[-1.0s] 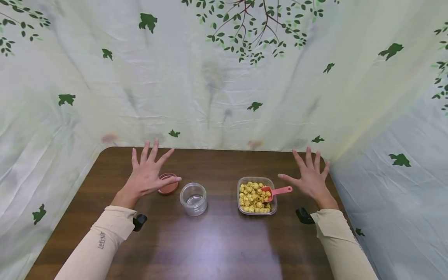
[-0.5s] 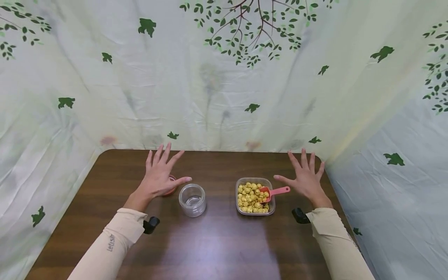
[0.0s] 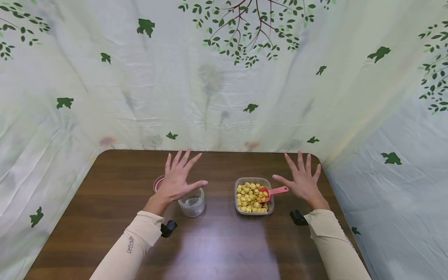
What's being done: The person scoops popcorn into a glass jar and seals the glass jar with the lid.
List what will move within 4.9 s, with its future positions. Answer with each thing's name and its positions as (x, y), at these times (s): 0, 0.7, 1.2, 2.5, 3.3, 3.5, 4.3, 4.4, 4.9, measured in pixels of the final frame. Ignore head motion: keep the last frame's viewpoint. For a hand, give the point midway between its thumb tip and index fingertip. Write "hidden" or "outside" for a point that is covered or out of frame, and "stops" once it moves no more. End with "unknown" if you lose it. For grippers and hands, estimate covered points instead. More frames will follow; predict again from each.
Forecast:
left hand: (198, 167) (217, 175) (227, 183) (237, 194) (233, 199) stops
right hand: (274, 166) (276, 166) (281, 168) (277, 179) (276, 182) (276, 184) (275, 186) stops

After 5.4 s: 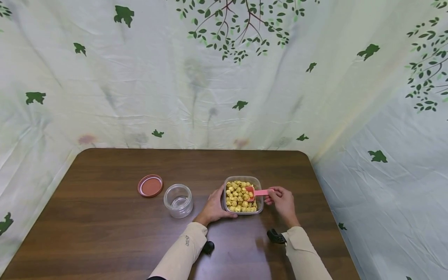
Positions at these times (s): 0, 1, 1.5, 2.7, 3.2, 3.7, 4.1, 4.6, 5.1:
left hand: (225, 198) (225, 198) (225, 198) (225, 198) (225, 198) (225, 198) (224, 198) (218, 201) (215, 192)

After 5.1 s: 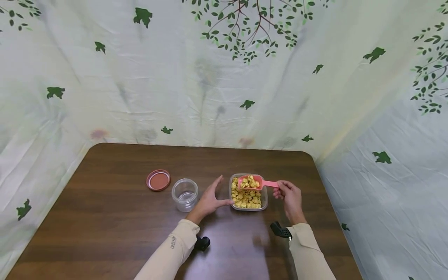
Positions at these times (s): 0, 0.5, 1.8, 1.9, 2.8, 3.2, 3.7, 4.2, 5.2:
pink plastic scoop: (258, 183) (251, 178) (224, 174) (222, 174) (211, 177) (206, 180) (204, 182) stops
left hand: (222, 188) (218, 181) (180, 182) (179, 184) (178, 191) stops
right hand: (271, 182) (264, 177) (238, 170) (236, 170) (224, 172) (220, 174) (217, 176) (215, 173) (215, 171)

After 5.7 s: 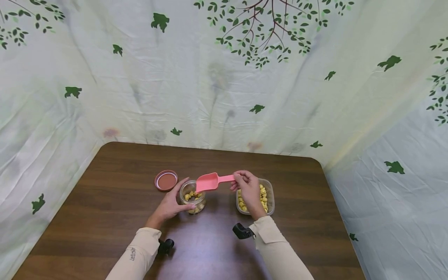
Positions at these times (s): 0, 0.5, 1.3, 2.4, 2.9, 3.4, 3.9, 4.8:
pink plastic scoop: (213, 180) (222, 177) (246, 173) (269, 182) (275, 186) (277, 188) (276, 190) (275, 192)
left hand: (186, 192) (189, 188) (202, 181) (229, 186) (231, 191) (234, 196) stops
right hand: (227, 174) (237, 172) (261, 171) (284, 178) (289, 181) (290, 183) (289, 185) (287, 186)

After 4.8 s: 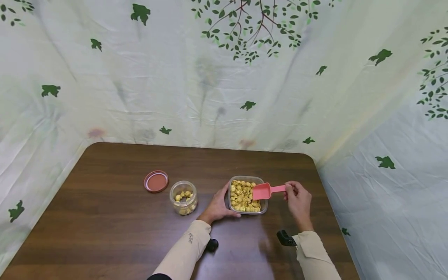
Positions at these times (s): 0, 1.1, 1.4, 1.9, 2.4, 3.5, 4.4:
pink plastic scoop: (267, 191) (265, 190) (263, 191) (261, 192) (260, 192) (256, 194) (253, 194)
right hand: (279, 184) (272, 183) (270, 183) (269, 184) (270, 186) (267, 190) (263, 191)

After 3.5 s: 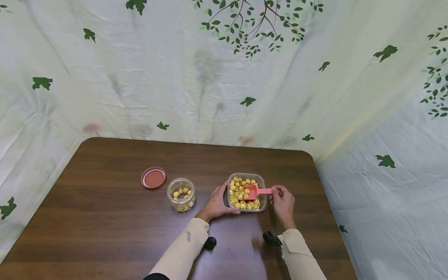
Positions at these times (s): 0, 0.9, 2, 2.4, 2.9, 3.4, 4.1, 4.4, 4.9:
pink plastic scoop: (255, 191) (252, 192) (251, 192) (253, 191) (255, 191) (257, 191) (258, 187) (259, 186) (260, 180)
right hand: (266, 188) (261, 189) (261, 189) (265, 189) (268, 190) (269, 191) (273, 188) (273, 187) (274, 182)

